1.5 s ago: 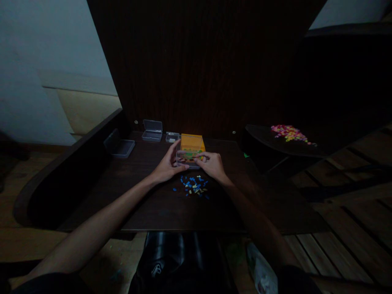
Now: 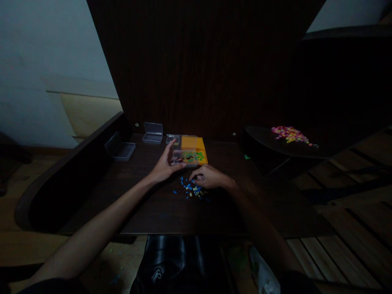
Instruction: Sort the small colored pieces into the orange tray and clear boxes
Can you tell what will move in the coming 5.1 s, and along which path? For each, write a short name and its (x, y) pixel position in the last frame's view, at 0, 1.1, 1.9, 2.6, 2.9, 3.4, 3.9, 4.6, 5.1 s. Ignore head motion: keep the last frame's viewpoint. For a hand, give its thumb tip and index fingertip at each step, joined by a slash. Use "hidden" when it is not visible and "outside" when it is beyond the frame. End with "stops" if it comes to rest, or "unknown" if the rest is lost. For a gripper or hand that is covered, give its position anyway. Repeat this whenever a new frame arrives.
clear plastic box with brown pieces: (183, 157) (187, 159) (192, 165) (186, 158) (186, 158) (186, 159) (190, 163) (185, 160) (183, 158)
left hand: (187, 165)/(176, 139) (187, 168)/(179, 140) (191, 174)/(186, 145) (187, 167)/(178, 141) (187, 167)/(179, 141) (188, 168)/(179, 141) (189, 171)/(183, 144) (187, 168)/(180, 143) (186, 166)/(178, 141)
right hand: (196, 182)/(189, 182) (196, 163)/(193, 164) (196, 165)/(192, 163) (194, 185)/(193, 185) (193, 188)/(192, 187) (193, 176)/(192, 176) (195, 166)/(193, 167) (197, 170)/(195, 171) (197, 184)/(192, 183)

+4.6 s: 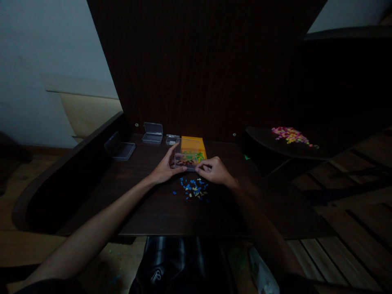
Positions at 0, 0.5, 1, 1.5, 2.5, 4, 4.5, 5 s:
right hand: (197, 170)/(195, 172) (196, 185)/(192, 184) (197, 185)/(193, 184) (196, 184)/(193, 185) (197, 167)/(197, 168) (183, 189)/(180, 185) stops

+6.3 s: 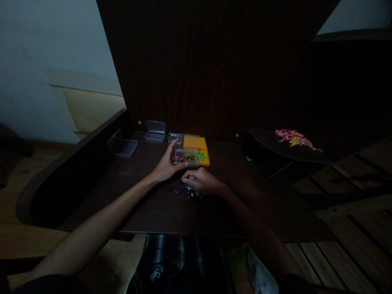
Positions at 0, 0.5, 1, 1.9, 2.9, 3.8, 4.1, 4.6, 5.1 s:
clear plastic box with brown pieces: (186, 157) (192, 164) (192, 163) (193, 166) (188, 158) (191, 161) (191, 162) stops
left hand: (189, 165)/(180, 140) (192, 172)/(187, 144) (192, 172)/(187, 144) (193, 174)/(189, 146) (189, 167)/(181, 140) (191, 169)/(184, 141) (191, 171)/(185, 143) stops
right hand: (184, 181)/(183, 183) (199, 161)/(198, 162) (198, 166)/(194, 166) (195, 171)/(192, 171) (184, 186)/(181, 185) (200, 161)/(203, 159) (198, 164)/(198, 162) (197, 168)/(196, 166) (199, 168)/(197, 166)

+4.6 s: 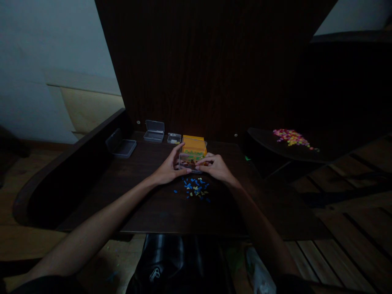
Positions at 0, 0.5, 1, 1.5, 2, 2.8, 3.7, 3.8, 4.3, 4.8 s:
right hand: (196, 168)/(195, 165) (198, 167)/(196, 165) (192, 182)/(190, 181) (183, 196)/(179, 193) (181, 196)/(177, 194) (180, 196)/(174, 193) (181, 198)/(176, 195) (181, 199)/(177, 196) (178, 191)/(175, 190) (180, 192)/(176, 189)

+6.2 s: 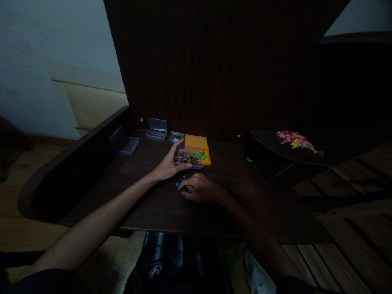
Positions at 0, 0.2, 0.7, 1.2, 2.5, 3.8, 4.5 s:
right hand: (184, 194)/(178, 192) (184, 196)/(178, 194) (185, 194)/(180, 185) (183, 194)/(180, 188) (184, 192)/(180, 191) (184, 186)/(182, 185) (187, 162)/(186, 161)

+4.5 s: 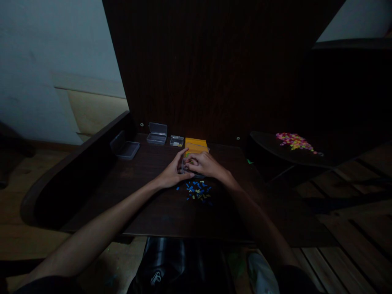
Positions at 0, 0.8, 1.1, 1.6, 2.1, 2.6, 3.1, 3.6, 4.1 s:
right hand: (188, 166)/(187, 164) (190, 167)/(185, 167) (192, 166)/(185, 167) (186, 189)/(183, 188) (182, 200)/(176, 195) (182, 198)/(178, 197) (181, 197)/(179, 196) (182, 198)/(179, 195) (191, 178)/(190, 176)

